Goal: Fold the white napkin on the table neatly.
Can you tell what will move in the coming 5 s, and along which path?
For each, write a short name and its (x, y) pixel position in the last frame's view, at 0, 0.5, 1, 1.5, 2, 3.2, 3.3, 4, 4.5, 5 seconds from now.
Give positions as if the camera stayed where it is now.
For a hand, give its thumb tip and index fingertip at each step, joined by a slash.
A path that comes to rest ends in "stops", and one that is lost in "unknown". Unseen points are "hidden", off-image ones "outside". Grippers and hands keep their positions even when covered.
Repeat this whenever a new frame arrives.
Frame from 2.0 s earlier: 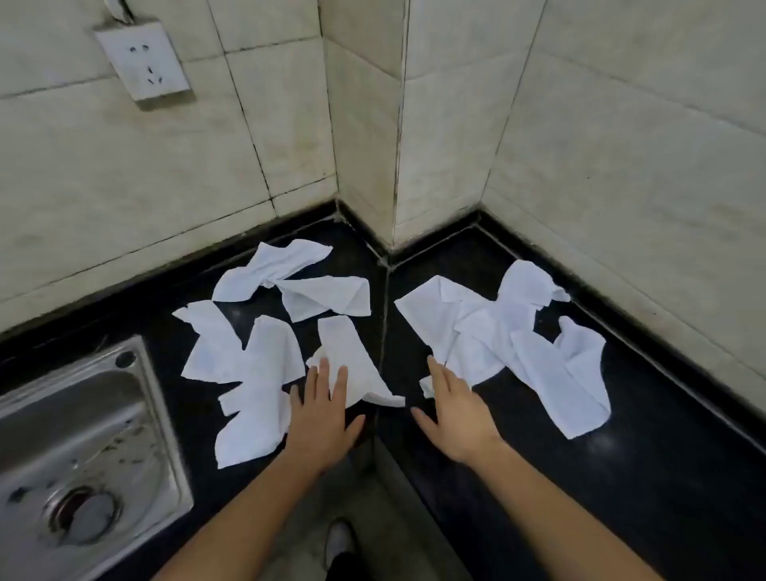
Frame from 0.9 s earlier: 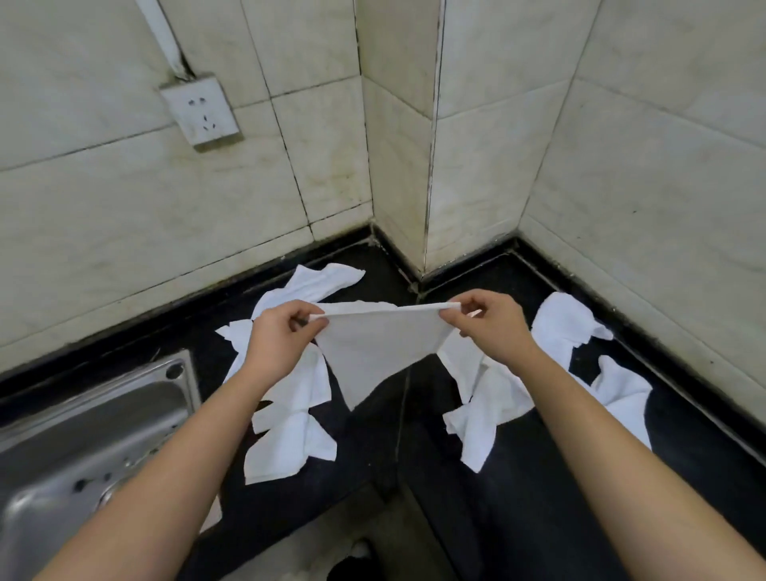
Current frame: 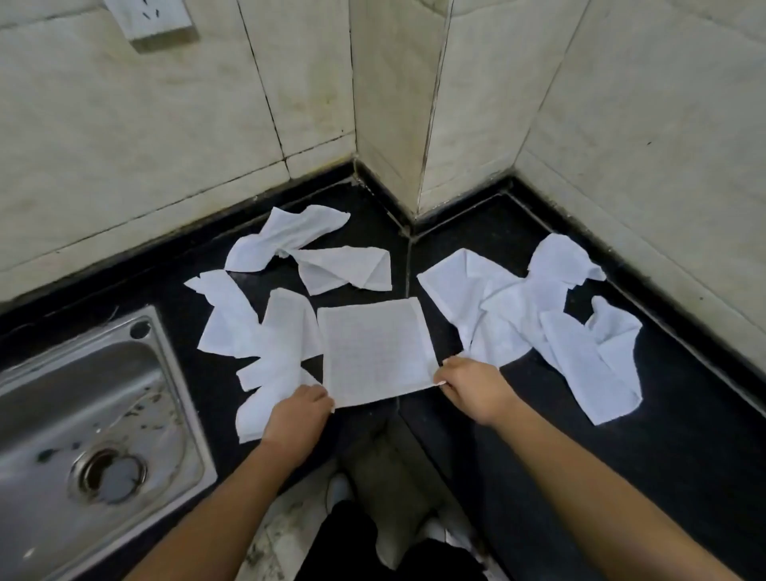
white cloth napkin: (376, 351) (380, 365) (376, 338) (374, 331) (367, 332) (397, 334) (396, 331) (385, 328) (381, 331) (380, 334)
left hand: (317, 436)/(324, 423) (329, 427)/(331, 423) (319, 328)/(318, 326) (323, 315)/(315, 308) (350, 349)/(343, 320) (372, 352)/(354, 324) (366, 346)/(353, 323) (342, 351)/(338, 330) (356, 332)/(353, 323) (353, 324)/(350, 328)
right hand: (444, 380)/(439, 382) (444, 403)/(438, 405) (429, 321)/(426, 316) (425, 308)/(429, 298) (381, 341)/(390, 313) (435, 331)/(443, 334) (437, 324)/(442, 325) (380, 375)/(375, 358) (409, 345)/(411, 334) (400, 355)/(404, 341)

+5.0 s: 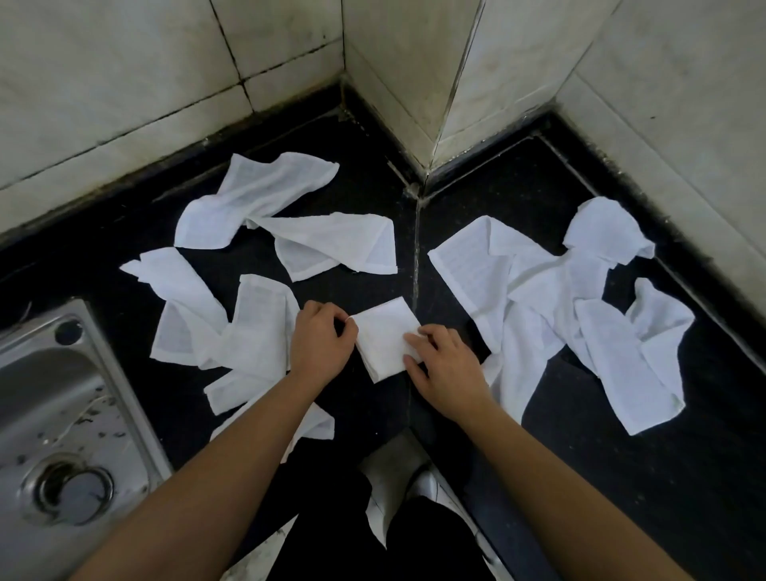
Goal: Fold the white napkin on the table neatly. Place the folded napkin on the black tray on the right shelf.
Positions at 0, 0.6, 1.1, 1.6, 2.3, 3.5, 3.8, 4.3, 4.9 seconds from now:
white cloth napkin: (387, 338) (379, 338) (386, 339) (394, 337) (557, 461) hidden hidden hidden hidden
left hand: (350, 319)/(345, 322) (348, 319)/(336, 307) (367, 372)/(350, 325) (368, 330)/(346, 274) (532, 403)/(525, 399) unknown
right hand: (409, 357)/(414, 337) (389, 335)/(395, 293) (401, 352)/(422, 310) (411, 337)/(413, 333) (583, 469)/(575, 473) unknown

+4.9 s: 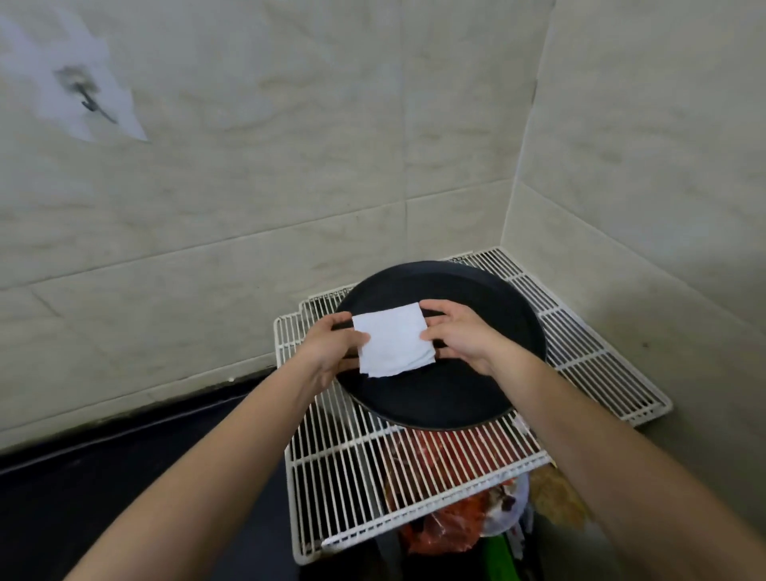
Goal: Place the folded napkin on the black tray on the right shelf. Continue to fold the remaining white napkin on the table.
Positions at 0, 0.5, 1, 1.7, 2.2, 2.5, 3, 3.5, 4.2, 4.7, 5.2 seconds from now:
white cloth napkin: (393, 340) (381, 325) (379, 325) (362, 359) hidden hidden hidden hidden hidden hidden hidden
left hand: (369, 339)/(355, 318) (348, 321)/(335, 297) (345, 332)/(338, 305) outside unknown
right hand: (423, 337)/(419, 303) (409, 315)/(410, 289) (409, 320)/(407, 296) (137, 529)/(138, 464) outside unknown

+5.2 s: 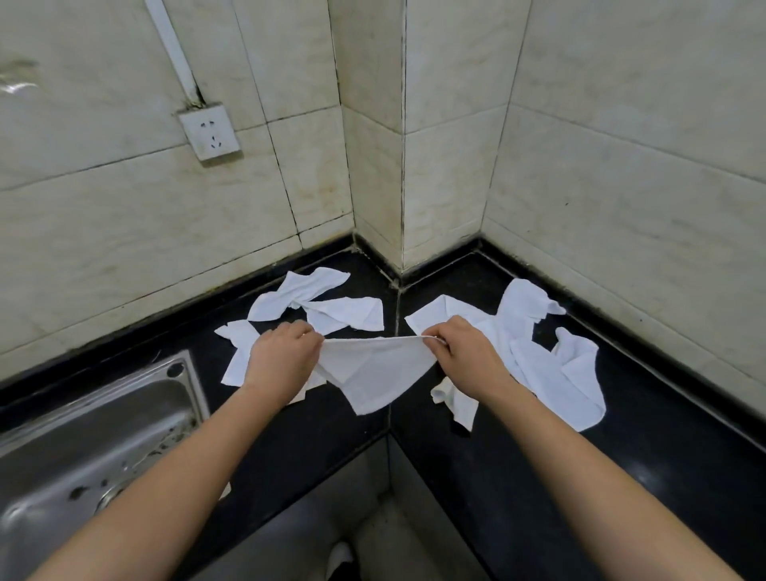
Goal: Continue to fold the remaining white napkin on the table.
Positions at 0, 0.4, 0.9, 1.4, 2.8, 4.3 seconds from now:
white cloth napkin: (375, 369) (389, 307) (368, 347) (367, 397) (357, 384) (390, 389)
left hand: (307, 354)/(310, 350) (326, 278)/(328, 277) (315, 385)/(321, 377) (321, 434)/(324, 433) (343, 380)/(340, 359) (355, 396)/(347, 375)
right hand: (429, 336)/(424, 338) (432, 271)/(427, 267) (423, 369)/(417, 368) (424, 423)/(417, 422) (367, 377)/(372, 357) (421, 378)/(424, 379)

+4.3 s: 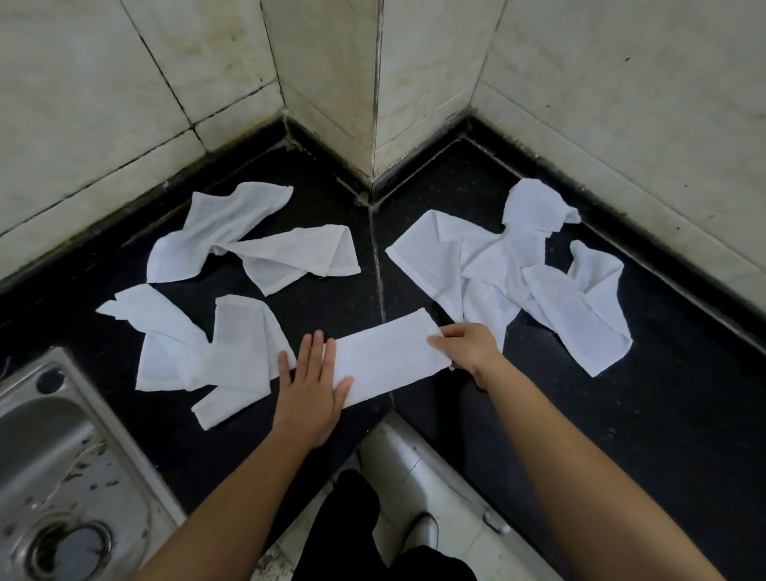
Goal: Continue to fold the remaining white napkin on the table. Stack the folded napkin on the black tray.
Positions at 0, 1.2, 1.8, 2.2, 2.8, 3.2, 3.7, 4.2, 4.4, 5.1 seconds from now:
white cloth napkin: (385, 356) (336, 372) (339, 372) (343, 375) (345, 380) (401, 344) (588, 445) outside outside hidden
left hand: (343, 376)/(324, 344) (310, 393)/(298, 358) (321, 394)/(311, 348) (326, 402)/(310, 352) (329, 388)/(305, 340) (389, 347)/(400, 321) (588, 416)/(575, 410) outside outside unknown
right hand: (427, 340)/(430, 340) (355, 383)/(354, 350) (361, 378)/(361, 342) (358, 385)/(360, 337) (372, 372)/(375, 372) (416, 355)/(419, 353) (641, 456)/(637, 470) outside outside unknown

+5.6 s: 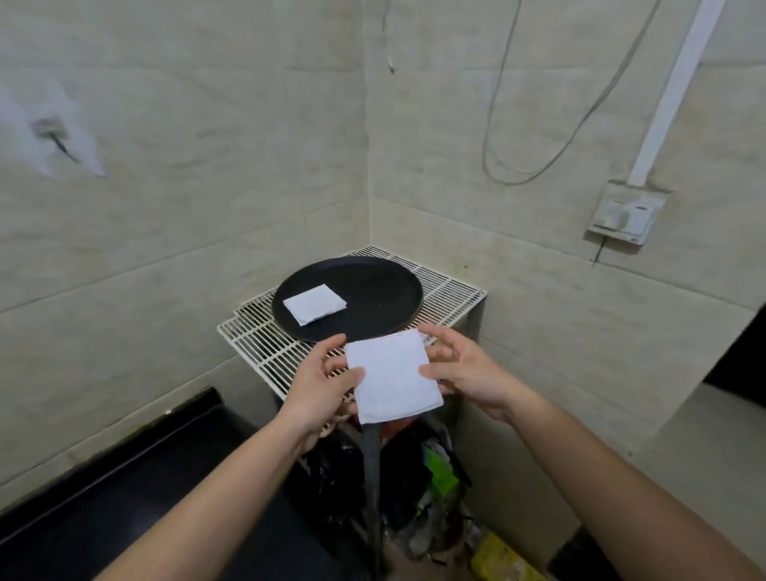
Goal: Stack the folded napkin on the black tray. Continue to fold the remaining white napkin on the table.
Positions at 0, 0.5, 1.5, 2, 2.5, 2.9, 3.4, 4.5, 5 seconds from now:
white cloth napkin: (393, 376) (362, 297) (312, 297) (314, 294) (321, 287) (321, 287) hidden hidden hidden
left hand: (361, 372)/(348, 339) (347, 304)/(319, 297) (291, 306)/(270, 297) (299, 305)/(284, 287) (277, 301)/(239, 284) (149, 482)/(48, 479) unknown
right hand: (420, 373)/(417, 332) (376, 285)/(368, 265) (331, 287)/(327, 270) (332, 290)/(325, 282) (320, 276)/(307, 252) (226, 414)/(193, 364) unknown

